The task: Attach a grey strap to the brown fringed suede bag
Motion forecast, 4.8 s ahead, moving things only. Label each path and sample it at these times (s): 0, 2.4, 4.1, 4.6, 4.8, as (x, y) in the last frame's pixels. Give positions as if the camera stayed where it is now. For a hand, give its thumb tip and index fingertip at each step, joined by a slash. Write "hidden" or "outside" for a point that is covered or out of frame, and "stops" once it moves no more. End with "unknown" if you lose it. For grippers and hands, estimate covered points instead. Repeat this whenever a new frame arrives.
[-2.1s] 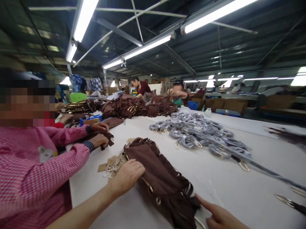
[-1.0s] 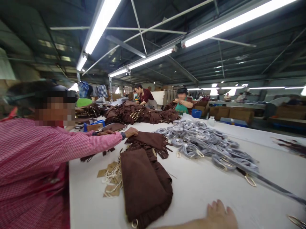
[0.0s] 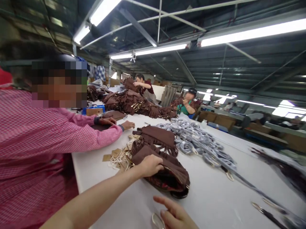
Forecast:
coiled grey strap: hidden hidden (199, 228) outside outside

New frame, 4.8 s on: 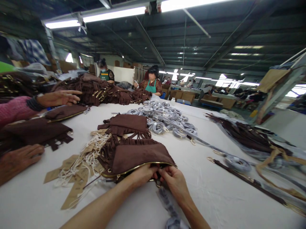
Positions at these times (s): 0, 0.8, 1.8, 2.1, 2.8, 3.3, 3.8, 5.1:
coiled grey strap: (172, 215) (170, 201) (171, 204) (172, 205) (172, 207) (172, 208) (174, 209) (176, 221)
left hand: (160, 166)/(161, 173) (160, 161)/(160, 162) (164, 166)/(164, 162) (163, 167)/(164, 168) (163, 167)/(165, 173) (162, 168)/(164, 173) (163, 170)/(165, 173) (154, 169)/(159, 173)
right hand: (159, 168)/(161, 177) (166, 166)/(165, 166) (170, 164)/(168, 166) (169, 165)/(170, 164) (167, 166)/(168, 168) (166, 167)/(168, 169) (171, 171)/(170, 177) (180, 180)/(177, 182)

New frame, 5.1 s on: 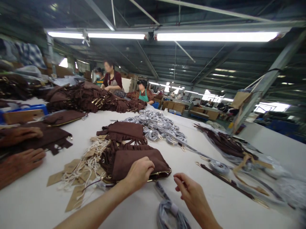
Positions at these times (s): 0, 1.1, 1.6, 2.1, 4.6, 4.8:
brown fringed suede bag: (136, 163) (138, 164) (141, 167) (132, 171) (144, 96) (132, 98)
coiled grey strap: (171, 213) hidden hidden hidden (130, 151) (118, 173)
left hand: (153, 170)/(156, 174) (131, 165)/(131, 168) unknown

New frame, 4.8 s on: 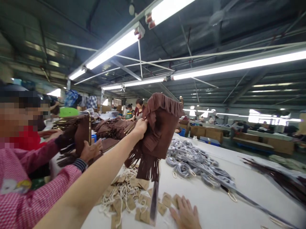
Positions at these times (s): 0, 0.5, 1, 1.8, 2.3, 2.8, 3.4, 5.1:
brown fringed suede bag: (160, 130) (159, 161) (157, 222) outside (148, 217) (158, 200) stops
coiled grey strap: (154, 200) hidden hidden outside outside outside hidden hidden
right hand: (175, 210)/(179, 199) (182, 167)/(170, 158) (168, 220)/(164, 225) outside outside outside outside unknown

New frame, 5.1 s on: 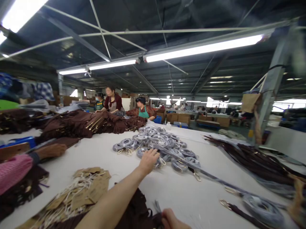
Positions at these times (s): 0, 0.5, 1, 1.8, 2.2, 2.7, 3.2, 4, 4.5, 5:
brown fringed suede bag: (129, 213) (129, 213) (129, 213) (129, 213) (129, 213) (129, 213) (129, 213) (129, 213) (129, 213) outside
coiled grey strap: (151, 159) (148, 159) (153, 170) outside outside outside outside outside outside outside
left hand: (153, 161)/(159, 156) (151, 153)/(148, 151) (154, 170)/(157, 179) outside outside (163, 209)/(169, 216) (172, 223)/outside (174, 218)/(182, 219) (182, 213)/outside outside

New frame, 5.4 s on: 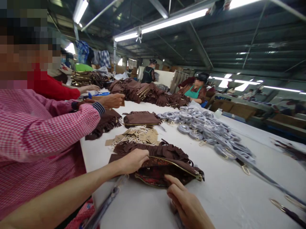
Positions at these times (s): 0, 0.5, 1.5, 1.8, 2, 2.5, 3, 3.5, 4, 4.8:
brown fringed suede bag: (160, 165) (158, 162) (160, 163) (158, 162) (157, 161) (157, 161) (160, 161) (156, 162) stops
coiled grey strap: (178, 218) (169, 210) (162, 203) (162, 202) (160, 200) (159, 200) (166, 200) (164, 203) (162, 199) (162, 199)
left hand: (148, 157)/(144, 163) (145, 153)/(142, 158) (142, 173)/(148, 170) (144, 166)/(147, 165) (144, 164)/(147, 163) (146, 168)/(150, 167) (151, 164)/(152, 170) (156, 178)/(158, 185) (156, 171)/(154, 175) (155, 170)/(154, 177)
right hand: (171, 193)/(168, 201) (155, 174)/(156, 185) (150, 164)/(149, 171) (151, 166)/(151, 174) (151, 175)/(152, 183) (150, 172)/(151, 179) (157, 175)/(156, 174) (166, 173)/(162, 170) (167, 160)/(163, 161) (158, 166)/(154, 170)

